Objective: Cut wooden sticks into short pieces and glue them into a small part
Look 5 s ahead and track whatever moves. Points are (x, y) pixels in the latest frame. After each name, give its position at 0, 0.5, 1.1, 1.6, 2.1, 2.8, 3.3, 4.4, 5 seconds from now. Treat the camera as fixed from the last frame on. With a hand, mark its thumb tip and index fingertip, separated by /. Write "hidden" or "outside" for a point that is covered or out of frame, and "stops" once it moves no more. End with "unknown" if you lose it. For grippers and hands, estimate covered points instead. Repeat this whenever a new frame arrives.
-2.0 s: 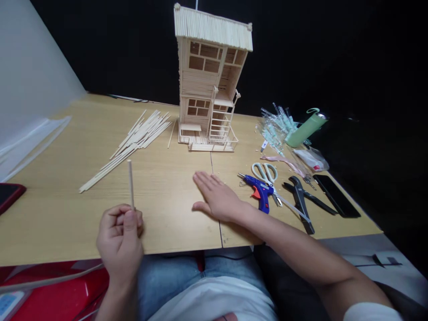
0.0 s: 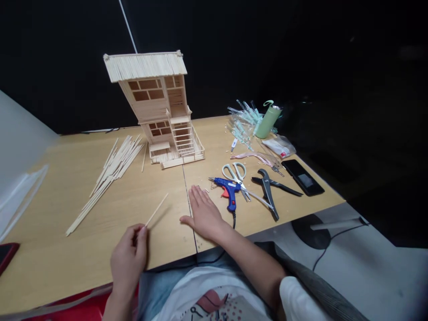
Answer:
thin wooden stick: (153, 215) (165, 183) (157, 185) (160, 186) (162, 187) (186, 181) (224, 164) (175, 190) (162, 223)
white-handled scissors: (238, 179) (238, 179) (239, 178) (240, 175) (245, 162) (240, 168) stops
left hand: (146, 229)/(145, 231) (169, 194)/(168, 195) (160, 197)/(161, 199) (161, 197)/(163, 201) (163, 201)/(166, 200) (170, 209)/(175, 210) (149, 211)/(151, 208) (127, 203)/(160, 187) (124, 198)/(133, 184)
right hand: (178, 219)/(190, 190) (233, 188)/(229, 189) (240, 171)/(241, 172) (236, 172)/(241, 170) (237, 157)/(240, 160) (187, 175)/(183, 182) (226, 164)/(224, 168) (175, 192)/(174, 196) (154, 226)/(151, 225)

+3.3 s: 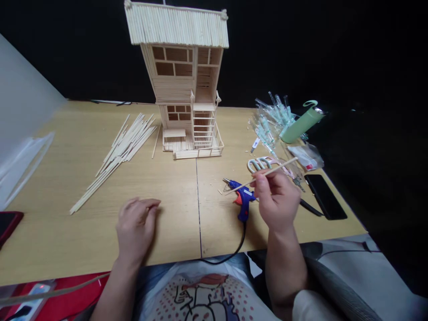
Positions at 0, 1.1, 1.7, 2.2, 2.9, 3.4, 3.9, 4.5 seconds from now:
thin wooden stick: (259, 177) (192, 192) (178, 234) (172, 242) (201, 204) (237, 206) (319, 193) (215, 208)
left hand: (158, 207)/(160, 203) (137, 202)/(174, 185) (132, 188)/(144, 174) (137, 184)/(141, 170) (116, 196)/(118, 190) (127, 203)/(126, 202) (149, 202)/(144, 206) (195, 211)/(192, 214)
right hand: (259, 175)/(253, 179) (190, 193)/(188, 197) (165, 233)/(162, 230) (169, 225)/(162, 228) (188, 194)/(193, 200) (240, 176)/(242, 194) (299, 177)/(292, 192) (204, 191)/(211, 211)

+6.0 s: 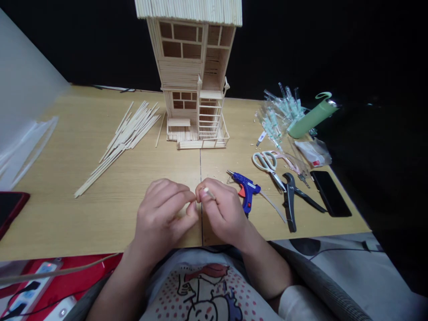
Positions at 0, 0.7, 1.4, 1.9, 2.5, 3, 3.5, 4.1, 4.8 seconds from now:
thin wooden stick: (208, 193) (223, 191) (224, 187) (215, 189) (212, 183) (223, 183) (209, 189) (227, 179) (226, 185)
left hand: (194, 201)/(198, 206) (190, 197)/(192, 202) (192, 191)/(196, 193) (191, 195)/(194, 196) (198, 203)/(204, 208) (193, 191)/(196, 190) (191, 191)/(193, 194) (188, 196)/(187, 207) (192, 190)/(195, 191)
right hand: (201, 193)/(199, 204) (210, 182)/(211, 196) (205, 183)/(203, 200) (201, 190)/(199, 202) (203, 187)/(200, 196) (205, 181)/(201, 196) (200, 190)/(198, 198) (209, 173)/(211, 191) (209, 184)/(203, 186)

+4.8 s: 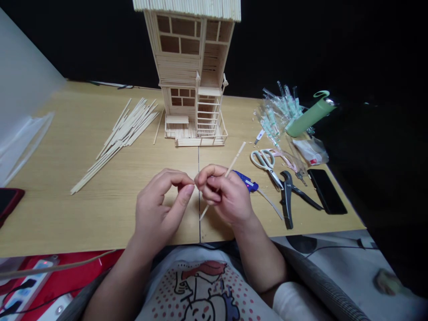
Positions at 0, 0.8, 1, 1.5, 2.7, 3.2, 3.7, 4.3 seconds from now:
thin wooden stick: (223, 180) (234, 190) (234, 212) (258, 209) (286, 185) (296, 180) (285, 172) (268, 184)
white-handled scissors: (269, 168) (269, 168) (269, 168) (269, 168) (269, 168) (270, 164) (270, 163) (224, 178)
left hand: (189, 185)/(192, 186) (211, 192)/(213, 192) unknown
right hand: (206, 180)/(200, 181) (220, 189)/(217, 188) (222, 200)/(216, 198) (244, 194)/(234, 198) (273, 178)/(256, 186) (285, 177)/(285, 177) (283, 173)/(279, 176) (253, 182)/(253, 201)

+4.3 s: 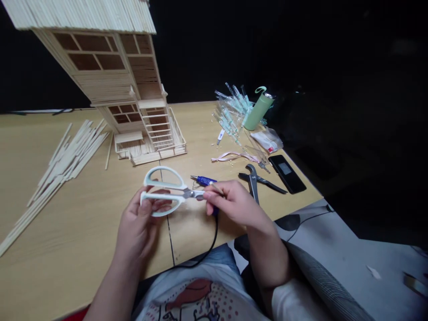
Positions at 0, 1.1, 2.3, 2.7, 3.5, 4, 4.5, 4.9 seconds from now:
thin wooden stick: (218, 191) (245, 170) (206, 208) (196, 210) (191, 195) (163, 215) (158, 223) (176, 213)
white-handled scissors: (181, 193) (148, 198) (178, 211) (161, 228) (177, 215) (162, 237) stops
left hand: (151, 198)/(156, 188) (121, 197)/(126, 199) (162, 223)/(165, 216) (146, 229)/(151, 229) (167, 244)/(168, 237) (148, 222)/(151, 216) (143, 219)/(149, 220) (95, 254)/(99, 256)
right hand: (203, 193)/(208, 211) (229, 172)/(232, 167) (186, 208)/(187, 210) (180, 209)/(189, 207) (189, 181)/(182, 193) (163, 199)/(142, 197) (163, 201)/(139, 193) (184, 187)/(160, 183)

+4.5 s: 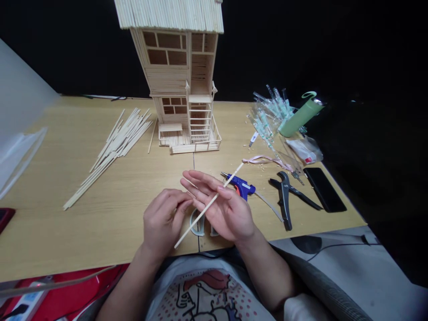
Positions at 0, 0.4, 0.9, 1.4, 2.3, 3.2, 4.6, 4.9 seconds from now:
thin wooden stick: (209, 204) (224, 199) (221, 199) (214, 226) (228, 193) (192, 217) (207, 204) (196, 206)
left hand: (189, 200)/(192, 202) (148, 219)/(149, 222) (159, 262)/(160, 264) (195, 211)/(194, 227) (185, 209)/(178, 205) (185, 216)/(180, 211) (187, 224)/(186, 221) (189, 220)/(189, 219)
right hand: (216, 186)/(195, 175) (233, 177)/(213, 169) (233, 170)/(215, 161) (223, 187)/(199, 191) (212, 190)/(196, 193) (179, 215)/(179, 218) (196, 208)/(187, 222) (198, 214)/(191, 198)

